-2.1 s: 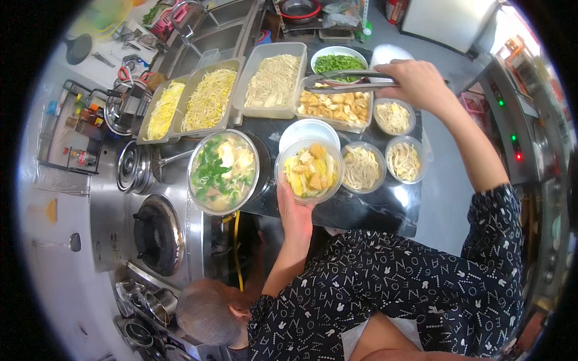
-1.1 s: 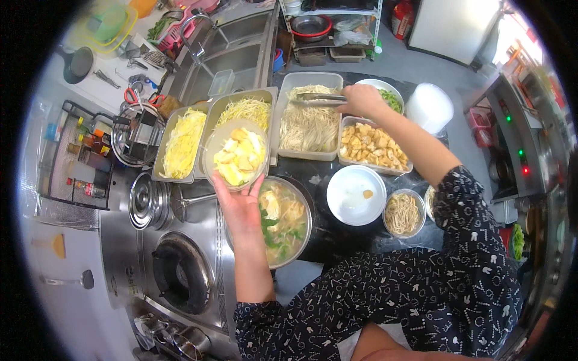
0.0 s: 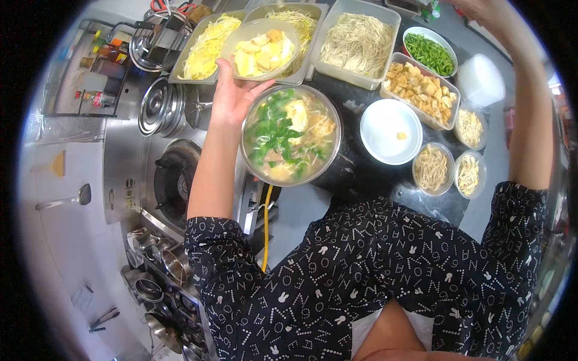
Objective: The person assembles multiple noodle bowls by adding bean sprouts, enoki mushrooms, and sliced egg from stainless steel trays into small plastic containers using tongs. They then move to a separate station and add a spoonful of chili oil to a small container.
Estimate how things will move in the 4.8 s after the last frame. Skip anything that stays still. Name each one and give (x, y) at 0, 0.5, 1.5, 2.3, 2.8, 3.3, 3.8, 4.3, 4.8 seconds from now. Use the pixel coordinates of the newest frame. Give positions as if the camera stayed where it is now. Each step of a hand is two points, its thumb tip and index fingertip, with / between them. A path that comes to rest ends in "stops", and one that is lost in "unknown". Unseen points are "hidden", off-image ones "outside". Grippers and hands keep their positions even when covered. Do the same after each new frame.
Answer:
metal tongs: hidden (351, 18) (385, 4) (401, 5) (379, 34) (390, 54) (388, 26) (462, 99) (472, 136)
clear round plastic container: (261, 51) (282, 53) (275, 42) (288, 32) (323, 25) (303, 20) (334, 34) (459, 91) (384, 179)
left hand: (217, 58)/(239, 55) (243, 69)/(257, 58) (239, 64)/(257, 58) (263, 52)/(269, 48) (291, 43)/(294, 38) (273, 38)/(276, 36) (294, 44)/(304, 42) (357, 68)/(370, 58) (345, 165)/(350, 161)
right hand: outside (393, 35)/(394, 8) (409, 25)/(418, 8) (437, 37)/(446, 28) (405, 60)/(416, 49) (417, 78)/(424, 48) (421, 50)/(431, 30) (486, 128)/(489, 113) (481, 164)/(487, 153)

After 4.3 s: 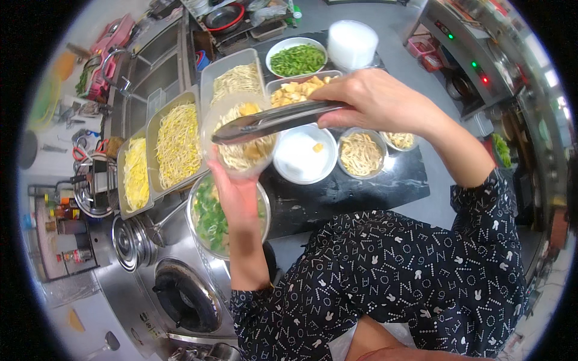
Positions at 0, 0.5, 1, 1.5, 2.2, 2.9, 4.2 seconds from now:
metal tongs: (280, 119) (350, 119) (314, 25) (326, 3) (305, 10) outside (313, 123)
clear round plastic container: (240, 137) (299, 220) (290, 210) (257, 259) stops
clear round plastic container: hidden hidden hidden (324, 31) (308, 41) (301, 33) (346, 201)
left hand: (205, 164)/(218, 140) (275, 223)/(281, 216) (262, 222)/(261, 217) (256, 195)/(251, 188) (268, 173)/(265, 165) (317, 185)/(317, 177) (331, 219)/(328, 206)
right hand: (321, 117)/(323, 96) (376, 135)/(379, 117) (333, 54)/(346, 43) (342, 21)/(348, 17) (332, 28)/(337, 21) (321, 26)/(325, 22) (337, 138)/(333, 143)

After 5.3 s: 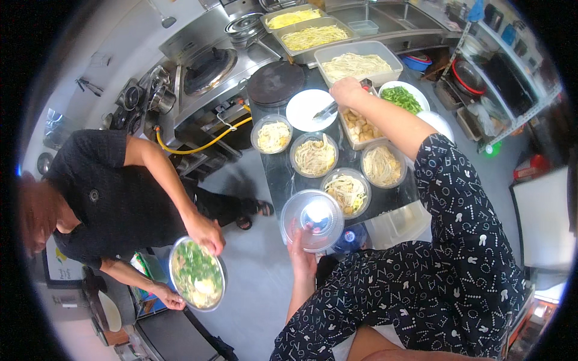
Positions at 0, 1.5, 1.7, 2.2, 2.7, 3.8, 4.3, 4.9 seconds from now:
metal tongs: (332, 107) (362, 125) (358, 117) (400, 102) (395, 59) (382, 27) (384, 59) (393, 20)
clear round plastic container: (312, 220) (243, 139) (238, 138) (253, 108) (255, 85) (371, 36) (358, 34) (360, 34)
left hand: (296, 228)/(296, 218) (236, 147)/(242, 144) (229, 147)/(236, 144) (237, 111)/(247, 110) (239, 86)/(247, 84) (360, 38)/(362, 37) (342, 34)/(349, 30) (346, 36)/(347, 31)
right hand: (345, 110)/(342, 95) (380, 147)/(392, 144) (376, 142)/(387, 135) (410, 122)/(425, 117) (401, 70)/(415, 62) (390, 35)/(410, 37) (392, 72)/(407, 71) (391, 30)/(410, 36)

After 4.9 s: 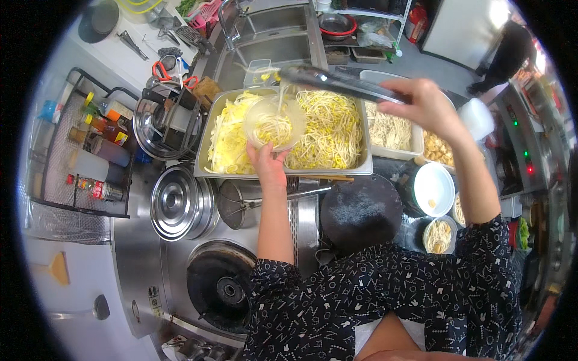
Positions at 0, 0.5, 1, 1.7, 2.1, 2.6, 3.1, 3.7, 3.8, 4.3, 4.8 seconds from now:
metal tongs: (345, 86) (432, 74) (445, 110) (459, 92) (458, 94) (463, 90) (450, 190) (452, 170) (427, 126) (238, 144) (259, 121)
clear round plastic container: (274, 125) (307, 112) (331, 113) (419, 87) (419, 95) (412, 106) (379, 120) (374, 156) (352, 162) (234, 243) (212, 202)
left hand: (270, 144)/(252, 133) (284, 120)/(285, 115) (305, 116)/(316, 112) (409, 89)/(400, 84) (407, 96)/(403, 90) (399, 107)/(399, 105) (367, 122)/(366, 120) (353, 168)/(344, 148) (333, 185)/(322, 162) (238, 268)/(225, 255) (212, 224)/(204, 217)
right hand: (375, 110)/(381, 92) (451, 98)/(461, 88) (450, 122)/(461, 117) (475, 109)/(477, 104) (471, 113)/(473, 107) (475, 109)/(481, 98) (467, 196)/(469, 183) (469, 182)/(469, 155) (451, 150)/(448, 116) (261, 152)/(262, 126) (284, 124)/(282, 106)

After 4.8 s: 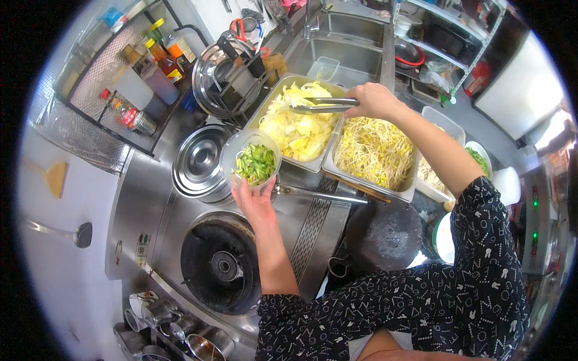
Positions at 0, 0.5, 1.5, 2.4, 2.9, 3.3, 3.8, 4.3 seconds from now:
metal tongs: (325, 105) (324, 78) (323, 102) (349, 126) (393, 115) (439, 158) (495, 200) (489, 223)
clear round plastic container: (251, 160) (259, 140) (301, 123) (302, 127) (346, 136) (400, 143) (421, 157) (431, 184)
left hand: (244, 179)/(235, 172) (253, 155)/(243, 152) (281, 133)/(281, 128) (281, 138)/(286, 132) (314, 134)/(323, 129) (378, 136)/(386, 135) (404, 151)/(410, 150) (418, 185)/(417, 170)
right hand: (347, 116)/(350, 100) (351, 93)/(354, 78) (350, 114)/(354, 92) (375, 133)/(376, 113) (416, 130)/(420, 107) (461, 176)/(466, 155) (501, 221)/(508, 210) (493, 241)/(498, 229)

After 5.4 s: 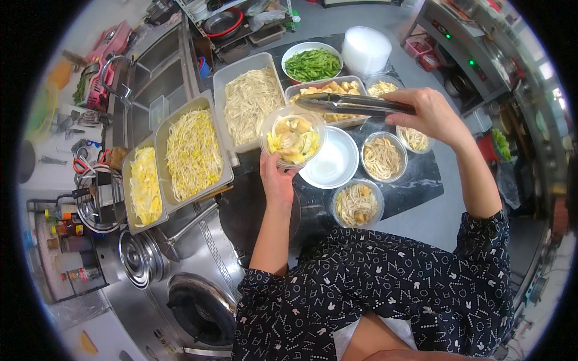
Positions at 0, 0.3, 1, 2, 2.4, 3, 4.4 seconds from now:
metal tongs: (357, 105) (347, 115) (272, 148) (163, 162) (114, 177) (179, 231) (360, 73)
clear round plastic container: (294, 137) (286, 149) (231, 175) (189, 215) (182, 236) (177, 243) (271, 144)
left hand: (277, 153)/(274, 137) (267, 165)/(264, 147) (218, 198)/(215, 178) (184, 237)/(180, 222) (180, 257)/(176, 245) (174, 266)/(171, 254) (251, 165)/(247, 145)
right hand: (391, 121)/(386, 98) (384, 124)/(375, 99) (325, 142)/(297, 115) (186, 151)/(166, 132) (134, 168)/(118, 147) (191, 212)/(175, 205) (391, 87)/(390, 60)

